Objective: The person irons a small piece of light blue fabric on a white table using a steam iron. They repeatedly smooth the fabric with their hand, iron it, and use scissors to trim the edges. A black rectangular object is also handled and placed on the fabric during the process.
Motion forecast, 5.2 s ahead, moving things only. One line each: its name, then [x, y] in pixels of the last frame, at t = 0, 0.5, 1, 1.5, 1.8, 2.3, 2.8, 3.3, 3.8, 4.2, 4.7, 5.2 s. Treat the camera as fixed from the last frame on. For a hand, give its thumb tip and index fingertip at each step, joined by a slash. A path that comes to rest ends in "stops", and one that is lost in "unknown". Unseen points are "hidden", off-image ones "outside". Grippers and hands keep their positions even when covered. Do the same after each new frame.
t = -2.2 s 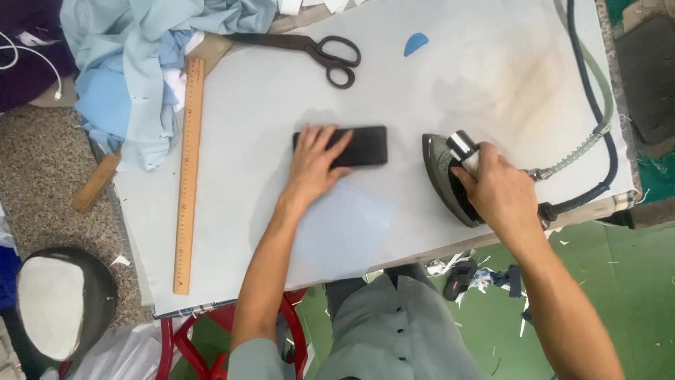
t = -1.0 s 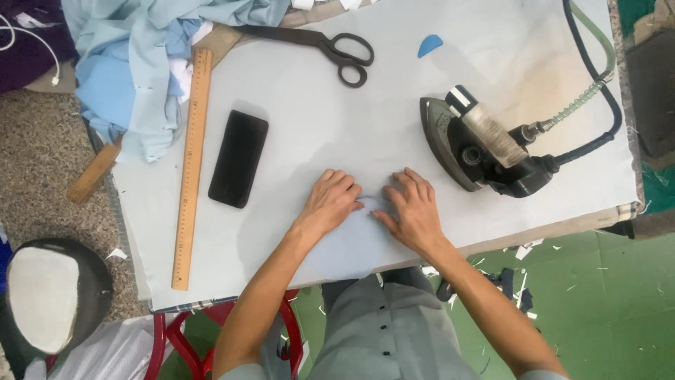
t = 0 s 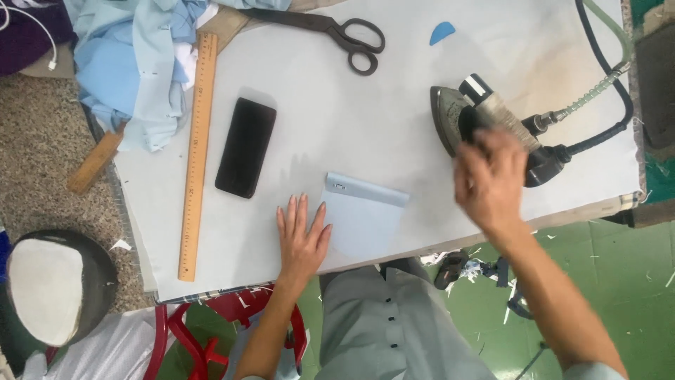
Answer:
steam iron: [490, 137] [489, 139] [485, 181] [484, 198] [483, 206] [481, 217] [469, 218] [462, 217] [457, 212] [457, 212] [435, 201] [434, 202]
left hand: [329, 225]/[327, 205] [344, 240]/[344, 221] [401, 227]/[389, 189] [402, 226]/[391, 186] [403, 232]/[391, 193] [401, 230]/[389, 189] [403, 225]/[391, 186] [403, 225]/[390, 186] [391, 219]/[378, 183] [380, 216]/[365, 179] [374, 213]/[357, 177] [383, 219]/[365, 180]
right hand: [460, 157]/[458, 146] [465, 114]/[497, 105] [466, 177]/[488, 161] [468, 198]/[483, 174] [465, 212]/[479, 189] [468, 225]/[479, 201] [458, 232]/[462, 205] [450, 235]/[450, 203] [445, 229]/[445, 200] [446, 229]/[445, 200] [417, 213]/[419, 186] [480, 244]/[450, 214]

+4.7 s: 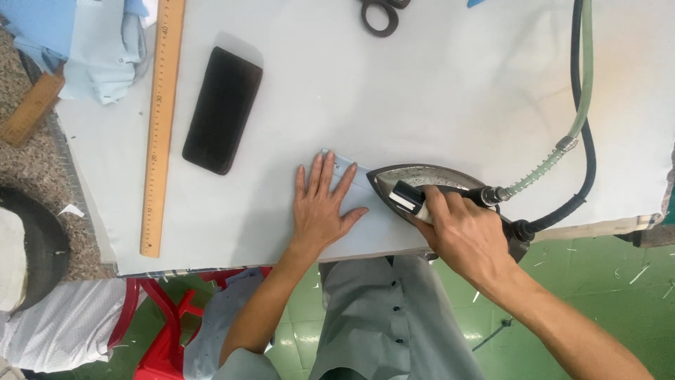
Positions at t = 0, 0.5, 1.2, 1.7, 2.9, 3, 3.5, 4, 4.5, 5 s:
black rectangular block: [223, 111] [223, 111] [223, 111] [223, 111] [245, 207] [246, 207] [246, 203] [236, 143] [244, 134] [242, 134]
steam iron: [443, 205] [441, 208] [436, 204] [393, 178] [381, 197] [378, 196] [378, 197] [382, 180] [379, 188] [377, 192]
left hand: [371, 208]/[356, 165] [380, 217]/[365, 169] [363, 209]/[345, 163] [354, 205]/[327, 159] [270, 222]/[231, 214] [269, 221]/[230, 214] [265, 220]/[232, 210] [269, 161]/[238, 123] [265, 153]/[252, 114] [268, 154]/[251, 117]
right hand: [421, 218]/[429, 188] [488, 264]/[462, 230] [404, 218]/[424, 184] [359, 193]/[381, 162] [338, 194]/[356, 163] [338, 193]/[357, 164] [341, 196]/[364, 178] [361, 179]/[371, 166] [358, 180]/[368, 165] [354, 186]/[364, 167]

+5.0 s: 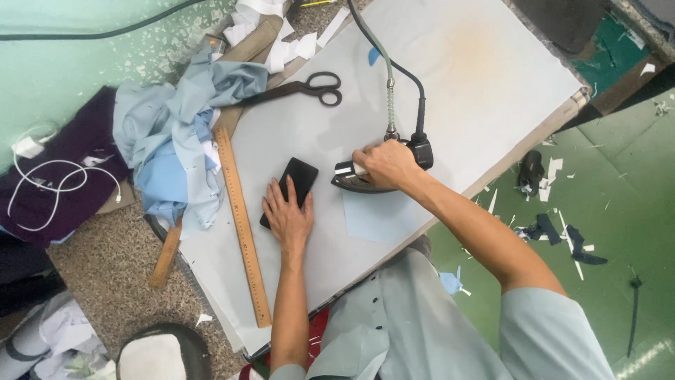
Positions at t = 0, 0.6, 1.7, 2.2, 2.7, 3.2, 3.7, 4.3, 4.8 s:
black rectangular block: [290, 193] [312, 187] [283, 180] [278, 176] [278, 176] [278, 176] [278, 176] [276, 170] [279, 169]
steam iron: [382, 171] [398, 163] [476, 103] [473, 105] [473, 104] [471, 104] [468, 108] [419, 188] [399, 184]
small light blue fabric piece: [378, 213] [378, 213] [378, 213] [379, 206] [381, 205] [381, 200] [381, 195] [373, 197] [373, 197]
left hand: [310, 194]/[291, 178] [329, 198]/[321, 167] [302, 186]/[288, 165] [420, 210]/[401, 188] [427, 202]/[402, 180] [429, 201]/[405, 180] [428, 199]/[406, 179] [291, 168]/[264, 148] [289, 163]/[264, 145]
right hand: [367, 177]/[365, 161] [382, 176]/[384, 163] [479, 127]/[478, 93] [451, 97]/[461, 78] [450, 95]/[461, 75] [449, 98]/[458, 78] [445, 102]/[456, 89] [400, 211]/[398, 185] [385, 211]/[382, 182]

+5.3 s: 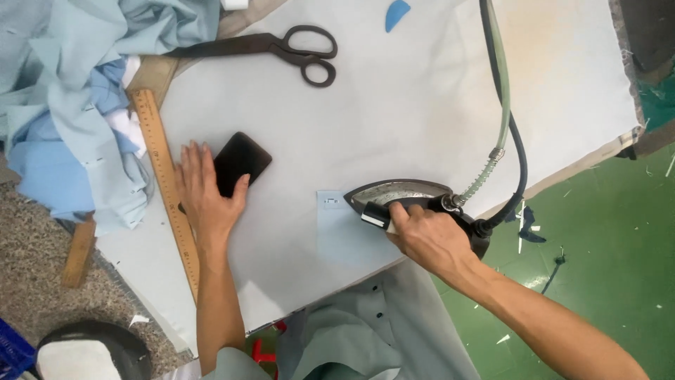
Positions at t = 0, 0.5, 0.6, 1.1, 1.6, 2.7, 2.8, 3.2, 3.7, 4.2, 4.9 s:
black rectangular block: [227, 176] [265, 198] [292, 205] [401, 203] [260, 169] [260, 169] [260, 169] [260, 169] [260, 162] [255, 167] [255, 167]
steam iron: [416, 212] [416, 220] [420, 219] [518, 177] [521, 174] [516, 172] [515, 176] [472, 237] [435, 234] [441, 220] [490, 196]
small light blue fabric piece: [353, 232] [353, 232] [353, 232] [353, 232] [375, 233] [361, 230] [361, 231] [374, 234] [356, 233] [355, 230] [352, 226]
left hand: [250, 174]/[208, 144] [287, 217]/[276, 184] [306, 223]/[314, 193] [399, 223]/[425, 193] [358, 213]/[342, 197] [419, 232]/[392, 208] [419, 234]/[389, 209] [359, 230]/[335, 203] [286, 175]/[246, 143] [347, 233]/[325, 205] [422, 233]/[394, 205]
right hand: [395, 237]/[401, 211] [392, 235]/[404, 217] [394, 233]/[409, 216] [493, 181]/[515, 157] [497, 176]/[512, 145] [496, 172]/[516, 144] [494, 173]/[519, 156] [441, 255]/[461, 227] [404, 248]/[425, 223] [422, 237]/[435, 211] [476, 215]/[486, 186]

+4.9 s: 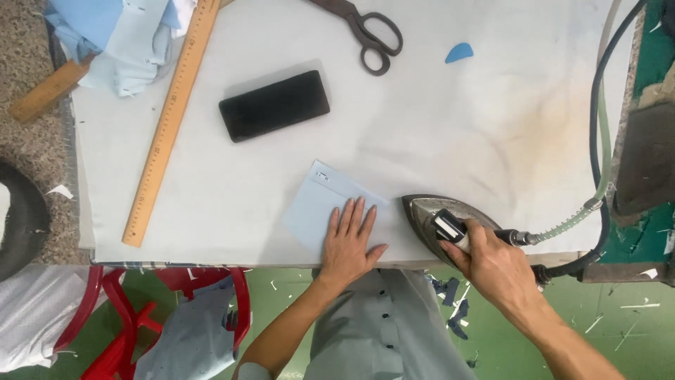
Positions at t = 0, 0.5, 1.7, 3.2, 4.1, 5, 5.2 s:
black rectangular block: [274, 106] [274, 106] [288, 116] [258, 98] stops
steam iron: [466, 235] [430, 232] [469, 220] [511, 157] [514, 165] stops
small light blue fabric piece: [330, 208] [334, 209] [336, 216] [340, 217] [260, 268] [353, 203] [351, 198]
left hand: [389, 245]/[377, 208] [347, 224]/[330, 191] [295, 144]/[303, 103] [360, 211]/[356, 200] [262, 235]/[253, 238] [313, 158]/[309, 146] [310, 181]/[308, 148]
right hand: [446, 246]/[466, 226] [402, 245]/[419, 219] [475, 201]/[493, 208] [520, 130]/[542, 138] [291, 263]/[291, 265] [388, 205]/[394, 200] [385, 200]/[394, 196]

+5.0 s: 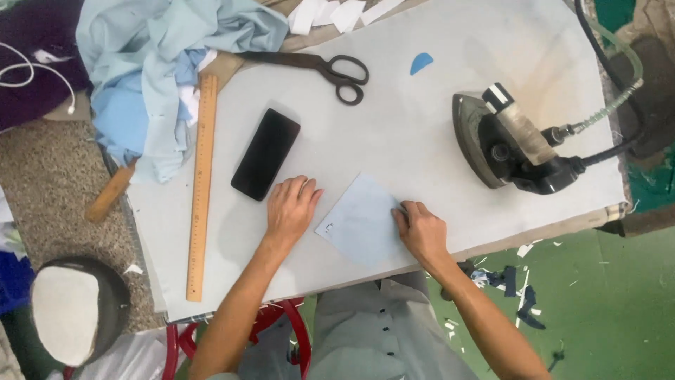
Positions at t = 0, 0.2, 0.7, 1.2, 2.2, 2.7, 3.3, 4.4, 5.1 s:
black rectangular block: [266, 154] [266, 154] [313, 183] [326, 222] [309, 255] [352, 182] [259, 172] stops
steam iron: [512, 146] [512, 146] [512, 146] [509, 146] [367, 213] [504, 172] [509, 161] stops
left hand: [321, 191]/[314, 182] [322, 212]/[313, 185] [322, 200]/[310, 174] [333, 235]/[325, 210] [320, 268]/[312, 246] [364, 198]/[361, 174] [361, 219]/[352, 196] [377, 213]/[369, 191] [399, 245]/[397, 215]
right hand: [399, 213]/[404, 207] [395, 210]/[403, 203] [491, 162]/[537, 137] [506, 143]/[529, 104] [328, 212]/[355, 206] [486, 142]/[516, 135] [437, 214]/[434, 209] [401, 216]/[397, 215] [487, 183]/[485, 168]

